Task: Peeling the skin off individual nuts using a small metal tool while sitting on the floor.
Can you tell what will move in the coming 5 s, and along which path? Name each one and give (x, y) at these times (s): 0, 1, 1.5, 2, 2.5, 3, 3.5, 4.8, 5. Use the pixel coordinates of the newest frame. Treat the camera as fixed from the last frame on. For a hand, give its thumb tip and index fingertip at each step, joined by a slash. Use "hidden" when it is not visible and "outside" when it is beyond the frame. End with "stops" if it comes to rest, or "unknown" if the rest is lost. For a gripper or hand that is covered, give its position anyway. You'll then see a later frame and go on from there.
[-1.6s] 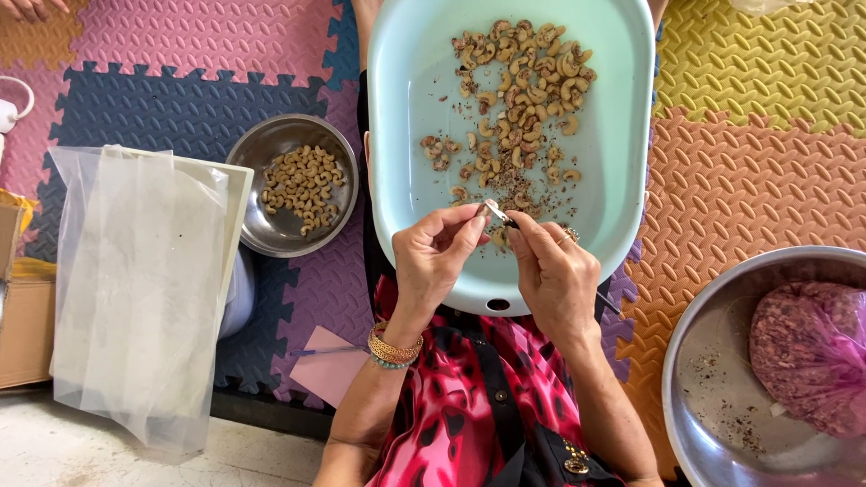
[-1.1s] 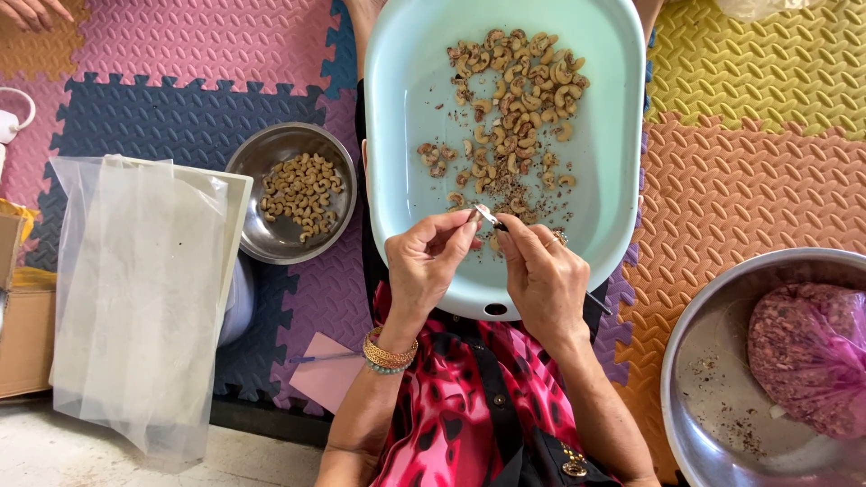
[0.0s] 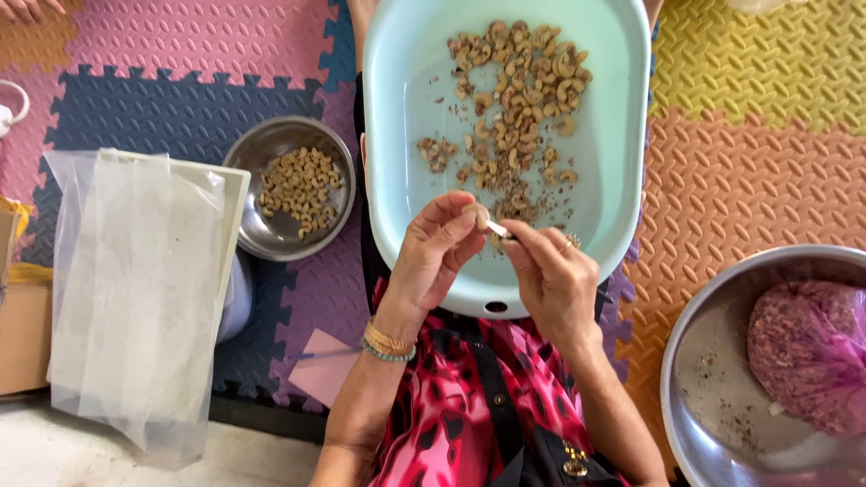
small metal peeling knife with black handle: (506, 234) (508, 228) (515, 234) (512, 240) (547, 226) (548, 230) (545, 227) (547, 221) (557, 224)
cashew nut: (480, 216) (490, 231) (488, 219) (491, 229) (527, 204) stops
left hand: (467, 213)/(467, 199) (481, 228)/(480, 215) (483, 221)/(482, 206) (487, 231)/(489, 213) (519, 209)/(521, 188) (514, 206)/(521, 186) (515, 209)/(520, 188) (513, 212)/(519, 189) (515, 206)/(521, 180)
right hand: (512, 242)/(505, 225) (516, 235)/(508, 220) (519, 241)/(509, 226) (517, 247)/(503, 227) (551, 233)/(542, 211) (554, 236)/(546, 216) (554, 233)/(549, 213) (553, 235)/(543, 206) (563, 236)/(555, 209)

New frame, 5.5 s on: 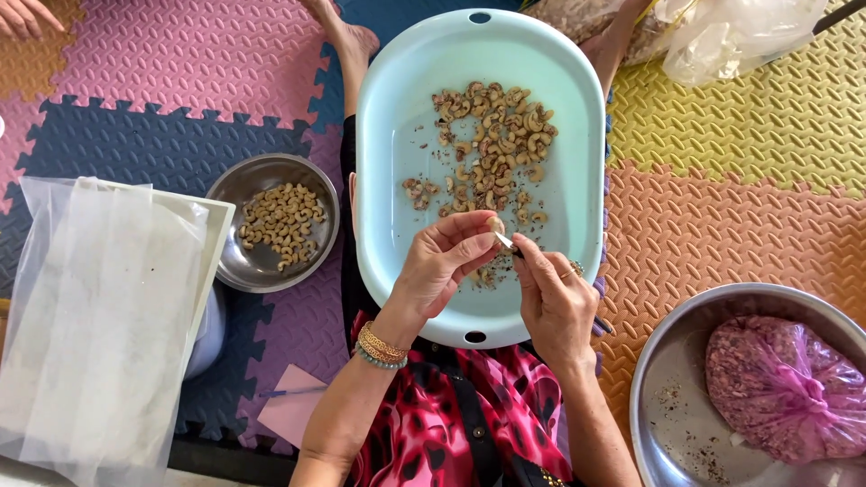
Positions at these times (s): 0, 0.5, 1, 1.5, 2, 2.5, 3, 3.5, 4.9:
cashew nut: (495, 226) (496, 233) (499, 240) (496, 238) (496, 234) (493, 237) (499, 238) (495, 236) (495, 246)
left hand: (488, 235)/(489, 212) (489, 242)/(489, 222) (492, 250)/(487, 225) (487, 246)/(486, 223) (488, 243)/(486, 220) (483, 245)/(482, 224) (491, 250)/(493, 229) (487, 250)/(490, 226) (498, 259)/(493, 235)

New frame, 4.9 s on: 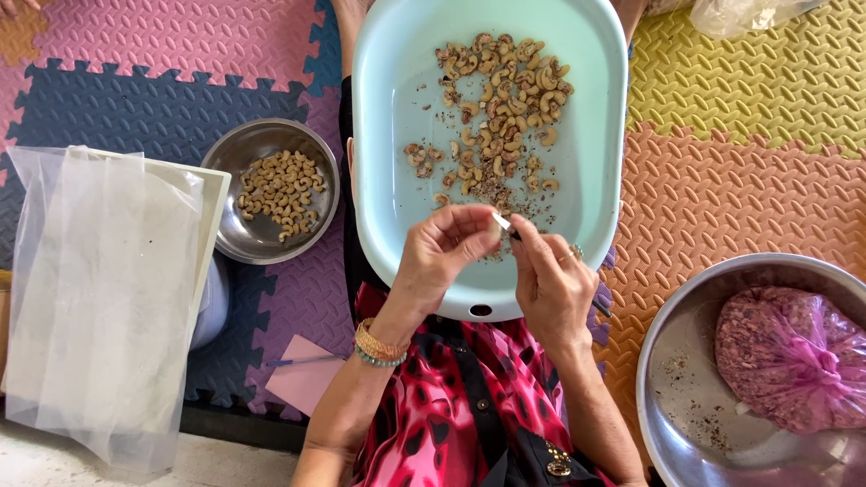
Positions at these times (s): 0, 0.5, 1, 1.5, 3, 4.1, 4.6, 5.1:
small metal peeling knife with black handle: (511, 230) (504, 234) (514, 240) (510, 240) (518, 227) (524, 242) (510, 248) (505, 261)
cashew nut: (494, 222) (487, 216) (497, 218) (493, 219) (486, 238) (493, 234) (481, 237) (486, 238)
left hand: (498, 236)/(492, 211) (489, 237)/(483, 208) (498, 241)/(491, 214) (496, 240)/(486, 215) (490, 257)/(483, 230) (494, 249)/(491, 226) (482, 256)/(478, 217) (489, 260)/(484, 225)
right hand: (524, 241)/(516, 218) (517, 246)/(506, 226) (526, 249)/(514, 226) (523, 249)/(511, 228) (526, 235)/(517, 216) (507, 238)/(509, 220) (515, 254)/(502, 238) (512, 267)/(501, 253)

